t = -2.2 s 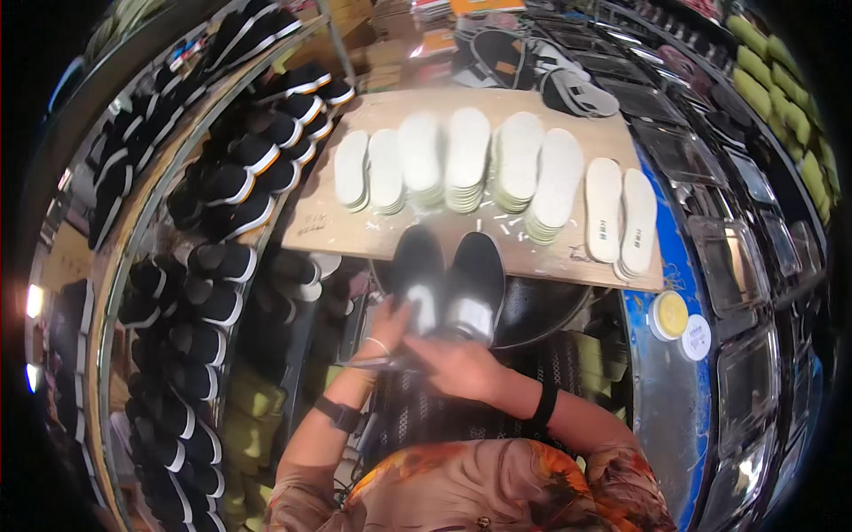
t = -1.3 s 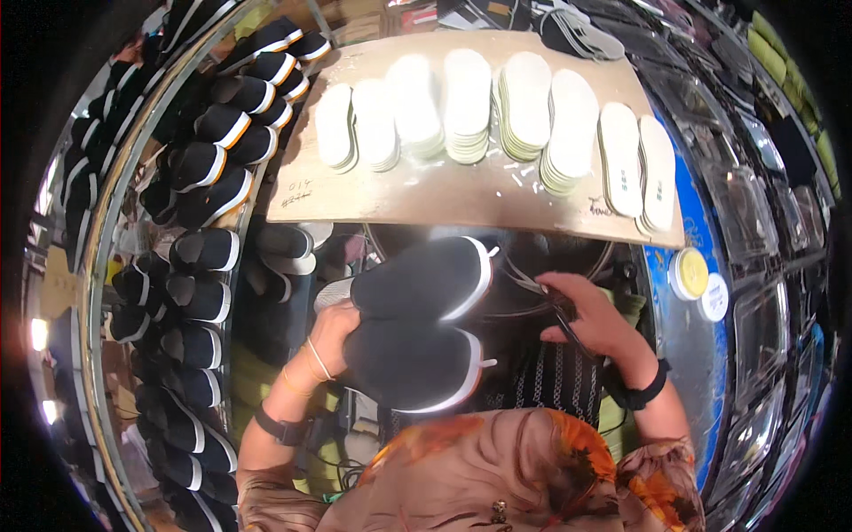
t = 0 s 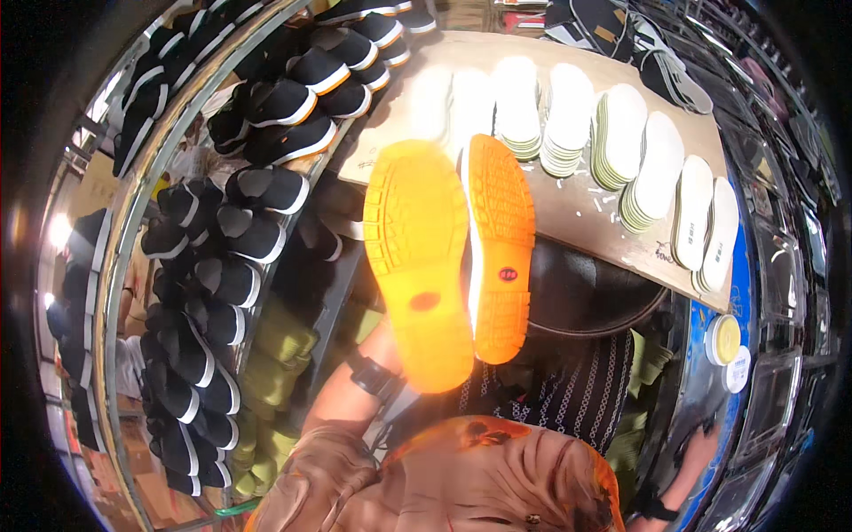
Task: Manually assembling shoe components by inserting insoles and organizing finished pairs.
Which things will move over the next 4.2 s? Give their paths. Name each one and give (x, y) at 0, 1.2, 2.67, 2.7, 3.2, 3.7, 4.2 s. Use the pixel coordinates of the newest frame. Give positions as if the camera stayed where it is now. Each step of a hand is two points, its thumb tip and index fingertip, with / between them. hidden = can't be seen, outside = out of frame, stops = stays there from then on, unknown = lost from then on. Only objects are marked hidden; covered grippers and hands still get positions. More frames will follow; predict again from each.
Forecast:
pair of black shoes with orange soles: (453, 255) (534, 265) (534, 265) (534, 265) (532, 272) (531, 258) (520, 258)
white and green insole: hidden hidden (380, 270) (381, 285) (493, 302) (499, 266) (493, 262)
white and green insole: hidden (619, 114) (652, 332) (653, 342) (554, 327) (553, 297) (541, 295)
left hand: (450, 267)/(469, 264) (462, 175)/(461, 172) (287, 242)/(301, 251) (295, 261)/(307, 270) (466, 347)/(483, 323) (487, 309)/(495, 297) (470, 310)/(492, 286)
right hand: (698, 425)/(715, 418) (613, 168)/(613, 155) (755, 307)/(750, 298) (749, 323)/(745, 315) (547, 395)/(534, 378) (553, 339)/(551, 336) (544, 350)/(539, 334)

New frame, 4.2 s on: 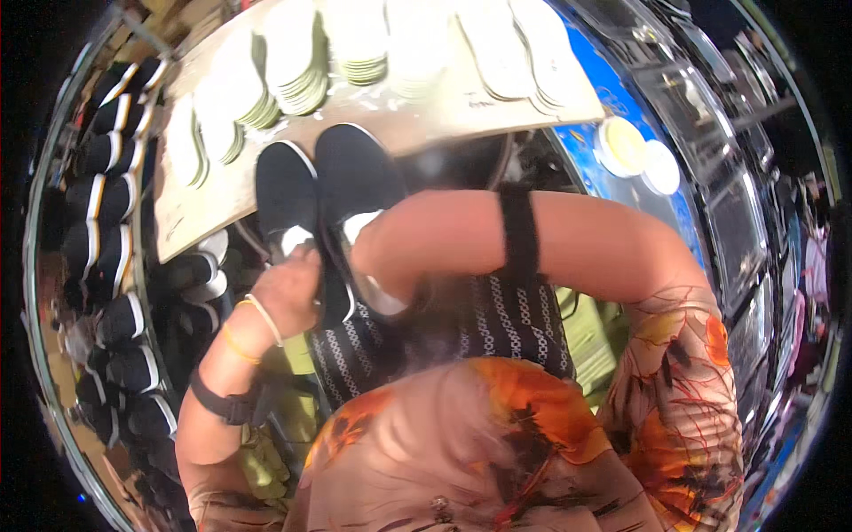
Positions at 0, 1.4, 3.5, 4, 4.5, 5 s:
pair of black shoes with orange soles: (330, 213) (234, 375) hidden hidden hidden hidden
left hand: (309, 301)/(311, 264) (217, 367)/(216, 374) unknown
right hand: (404, 289)/(393, 274) (512, 219)/(495, 197) unknown

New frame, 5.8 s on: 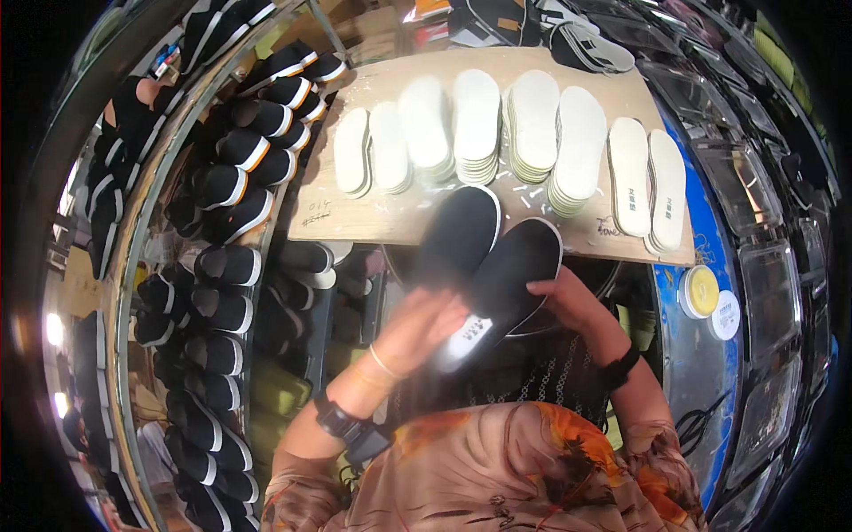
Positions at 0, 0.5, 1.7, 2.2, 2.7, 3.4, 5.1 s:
left hand: (444, 289)/(451, 285) (446, 373)/(453, 320) unknown
right hand: (530, 283)/(518, 266) (537, 258)/(523, 256) (557, 283)/(563, 280) unknown

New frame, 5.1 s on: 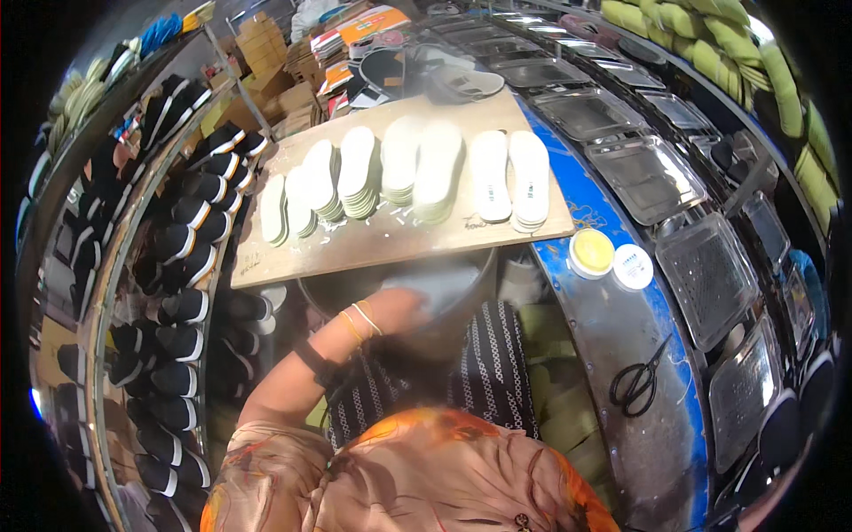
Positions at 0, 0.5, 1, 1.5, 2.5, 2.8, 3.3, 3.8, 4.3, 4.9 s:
black-handled scissors: (639, 380) (639, 380) (639, 380) (656, 378) (517, 311) (629, 337) (604, 326) (629, 363) stops
pair of black slip-on shoes: hidden (380, 276) (357, 294) (359, 289) (304, 305) (315, 301) (329, 292) (347, 278) (310, 272) (91, 177)
left hand: (429, 320)/(426, 306) (354, 307)/(360, 298) (304, 281)/(312, 284) (366, 295)/(353, 311) (301, 305)/(319, 293) (309, 294)/(331, 283) (327, 298)/(342, 290) (352, 342)/(340, 308) (325, 314)/(308, 302) (108, 169)/(99, 173)

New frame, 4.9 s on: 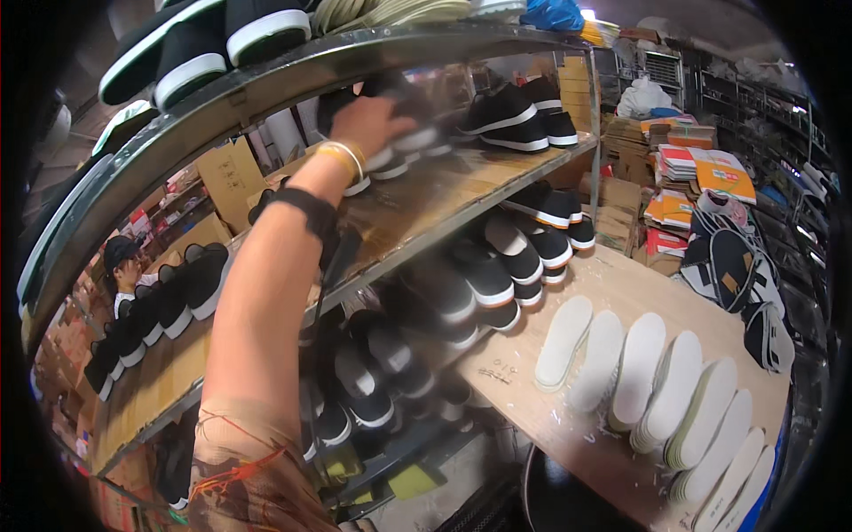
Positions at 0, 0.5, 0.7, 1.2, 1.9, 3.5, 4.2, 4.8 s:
pair of black slip-on shoes: (377, 113) (390, 124) hidden hidden hidden hidden hidden hidden
pair of black slip-on shoes: hidden hidden hidden hidden hidden (575, 501) outside (537, 518)
left hand: (412, 129)/(392, 118) (379, 136)/(376, 117) (480, 197)/(509, 170) outside outside (553, 508)/(538, 503) outside/(514, 525) (509, 516)/(517, 510)

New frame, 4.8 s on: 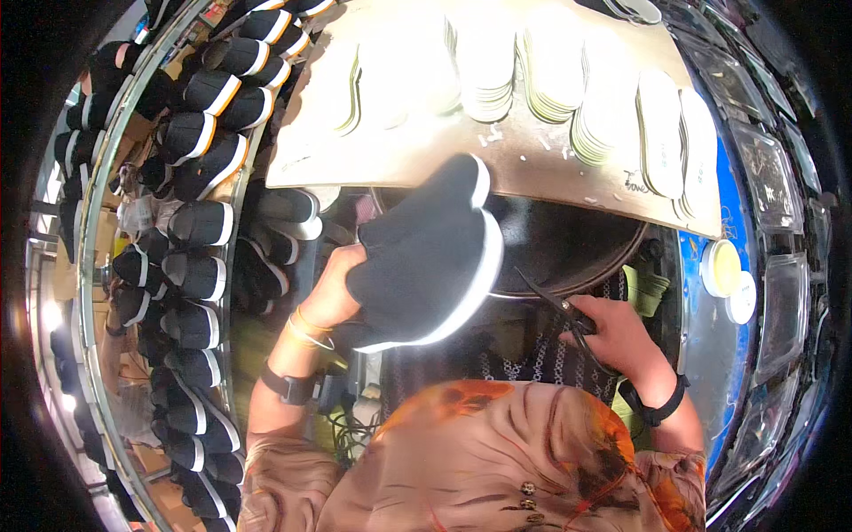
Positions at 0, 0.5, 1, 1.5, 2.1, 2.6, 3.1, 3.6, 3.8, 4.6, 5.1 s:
black-handled scissors: (562, 307) (512, 285) (507, 313) (566, 291) (512, 268) (638, 395) (691, 459) (741, 501) (731, 507) (780, 466) (395, 332)
pair of black slip-on shoes: (423, 259) (375, 222) (397, 227) (447, 238) (169, 332) hidden hidden hidden hidden hidden hidden
pair of black slip-on shoes: hidden hidden hidden hidden hidden hidden hidden (758, 486) (756, 483) hidden (521, 262)
left hand: (385, 276)/(393, 264) (394, 235)/(410, 223) (417, 238)/(434, 225) (415, 268)/(410, 264) (154, 334)/(152, 337) (210, 281)/(202, 260) (537, 294)/(535, 274) (532, 293)/(520, 280) (533, 295)/(522, 279) (537, 273)/(540, 256) (432, 220)/(423, 204)
right hand: (562, 342)/(564, 297) (518, 319)/(525, 269) (517, 349)/(522, 291) (548, 303)/(557, 262) (527, 284)/(516, 257) (548, 315)/(557, 280) (685, 467)/(707, 449) (723, 514)/(742, 510) (724, 518)/(742, 512) unknown

